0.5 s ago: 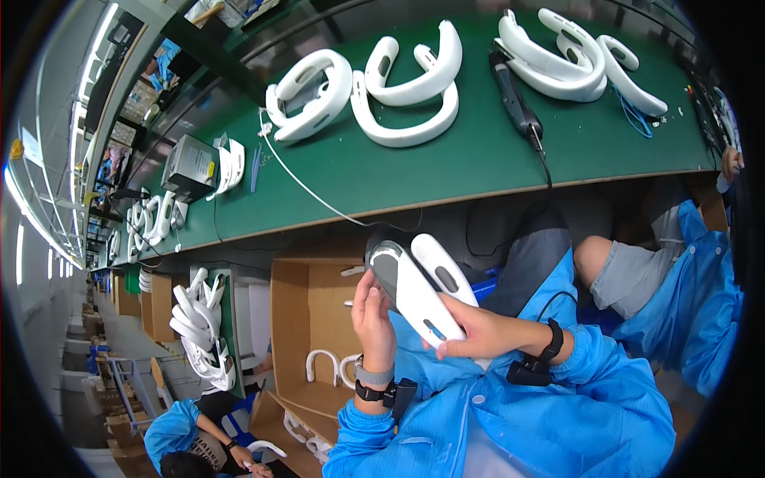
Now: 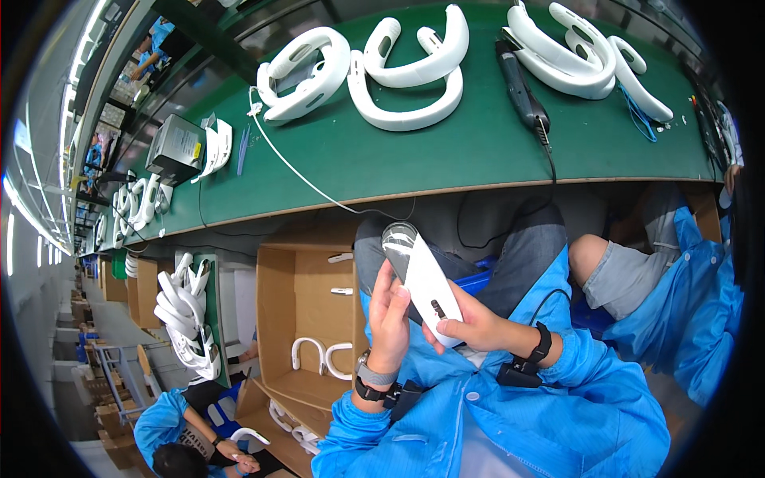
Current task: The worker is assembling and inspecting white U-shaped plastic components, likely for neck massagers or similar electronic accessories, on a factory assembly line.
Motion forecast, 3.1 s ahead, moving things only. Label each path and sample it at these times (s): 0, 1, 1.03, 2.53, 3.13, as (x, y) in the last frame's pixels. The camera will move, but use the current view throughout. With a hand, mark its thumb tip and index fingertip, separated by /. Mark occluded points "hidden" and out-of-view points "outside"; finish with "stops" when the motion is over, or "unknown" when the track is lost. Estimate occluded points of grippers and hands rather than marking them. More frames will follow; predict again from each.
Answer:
white U-shaped neck fan: (427, 287) (441, 271) (441, 271) (433, 269) (441, 265)
left hand: (403, 287)/(393, 257) (426, 303)/(423, 298) (428, 303)/(426, 299) (420, 299)/(421, 295) (353, 243)/(350, 245)
right hand: (436, 326)/(418, 284) (440, 315)/(433, 278) (441, 314)/(434, 278) (422, 311)/(421, 283) (440, 306)/(432, 269)

